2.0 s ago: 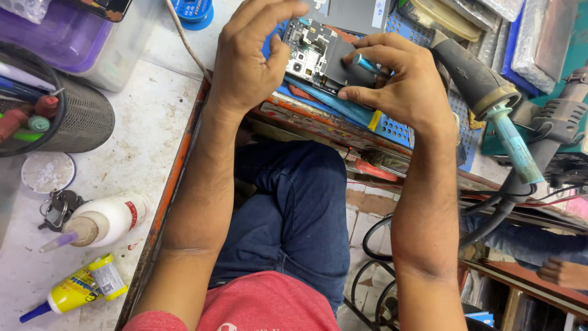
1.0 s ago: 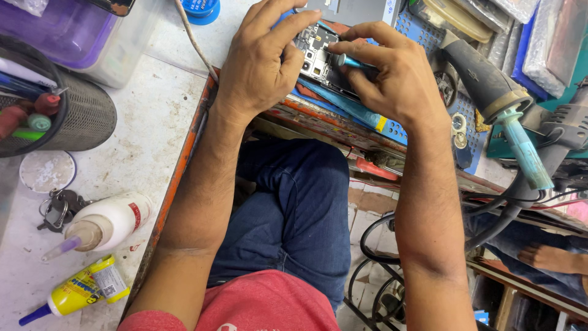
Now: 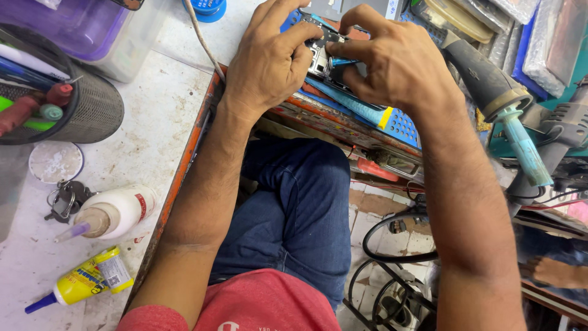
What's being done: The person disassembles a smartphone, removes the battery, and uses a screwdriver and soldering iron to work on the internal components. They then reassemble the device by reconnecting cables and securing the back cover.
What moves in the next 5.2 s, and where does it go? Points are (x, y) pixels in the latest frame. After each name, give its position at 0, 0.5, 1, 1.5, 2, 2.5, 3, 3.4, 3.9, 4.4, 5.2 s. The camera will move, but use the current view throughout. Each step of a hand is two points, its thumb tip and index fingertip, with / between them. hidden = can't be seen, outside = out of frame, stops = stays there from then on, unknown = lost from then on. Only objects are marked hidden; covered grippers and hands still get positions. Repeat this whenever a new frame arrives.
blue precision screwdriver: (345, 63) (367, 58) (367, 59) (385, 53) (508, 167) (472, 148) (470, 149) (469, 147) (468, 145) (460, 129) (462, 123)
left hand: (301, 43)/(315, 34) (302, 39)/(319, 31) (297, 42)/(314, 38) (290, 29)/(314, 8) (354, 77)/(365, 58) (432, 106)/(442, 89) (424, 99)/(441, 81) (426, 106)/(446, 91) (426, 103)/(444, 97) (423, 92)/(442, 81) (418, 95)/(438, 71)
right hand: (354, 69)/(335, 54) (358, 67)/(349, 51) (352, 69)/(344, 53) (370, 59)/(363, 45) (510, 170)/(531, 168) (472, 151)/(485, 154) (470, 151)/(484, 155) (469, 151)/(482, 155) (466, 149)/(480, 153) (457, 133)/(495, 149) (461, 130)/(497, 149)

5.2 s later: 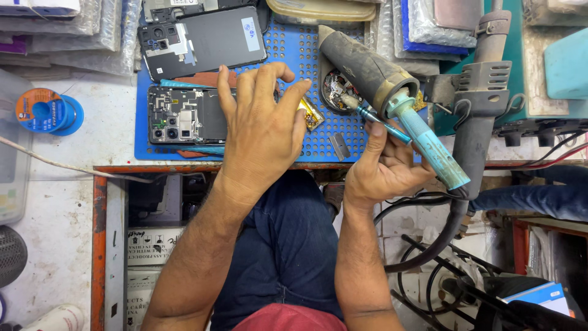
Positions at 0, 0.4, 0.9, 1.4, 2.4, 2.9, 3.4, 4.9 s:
blue precision screwdriver: (377, 120) (372, 127) (374, 132) (356, 148) (366, 141) (366, 141) (365, 143) (299, 153)
left hand: (304, 114)/(309, 84) (319, 136)/(311, 114) (308, 142)/(307, 132) (299, 155)/(294, 134) (310, 150)/(303, 144) (311, 149)/(307, 147) (312, 152)/(303, 150) (253, 156)/(252, 153)
right hand: (378, 127)/(426, 135) (382, 131)/(435, 130) (381, 136)/(428, 134) (360, 151)/(399, 149) (377, 142)/(415, 134) (377, 142)/(416, 133) (374, 145)/(412, 138) (301, 160)/(341, 159)

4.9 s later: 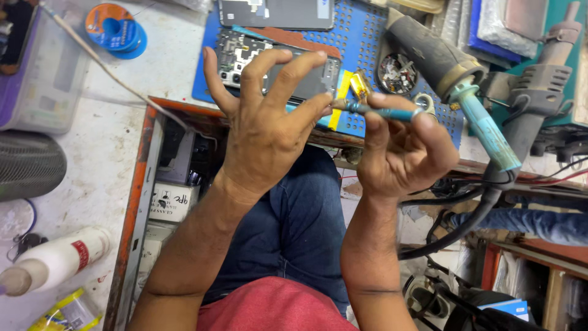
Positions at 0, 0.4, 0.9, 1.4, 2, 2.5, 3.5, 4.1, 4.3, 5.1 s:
blue precision screwdriver: (377, 111) (296, 60) (274, 57) (254, 56) (271, 52) (269, 57) (262, 73) (258, 80) (257, 76) (254, 27)
left hand: (322, 111)/(321, 109) (222, 62)/(217, 44) (218, 66)/(212, 52) (223, 69)/(217, 60) (230, 75)/(216, 70) (247, 90)/(224, 86) (257, 100)/(234, 97) (258, 99)/(237, 99) (262, 100)/(235, 81) (271, 104)/(188, 23)
right hand: (372, 121)/(424, 120) (301, 59)/(334, 36) (279, 55)/(300, 29) (256, 59)/(270, 28) (273, 62)/(294, 28) (267, 70)/(292, 37) (264, 78)/(292, 53) (261, 86)/(285, 62) (262, 79)/(283, 55) (256, 40)/outside

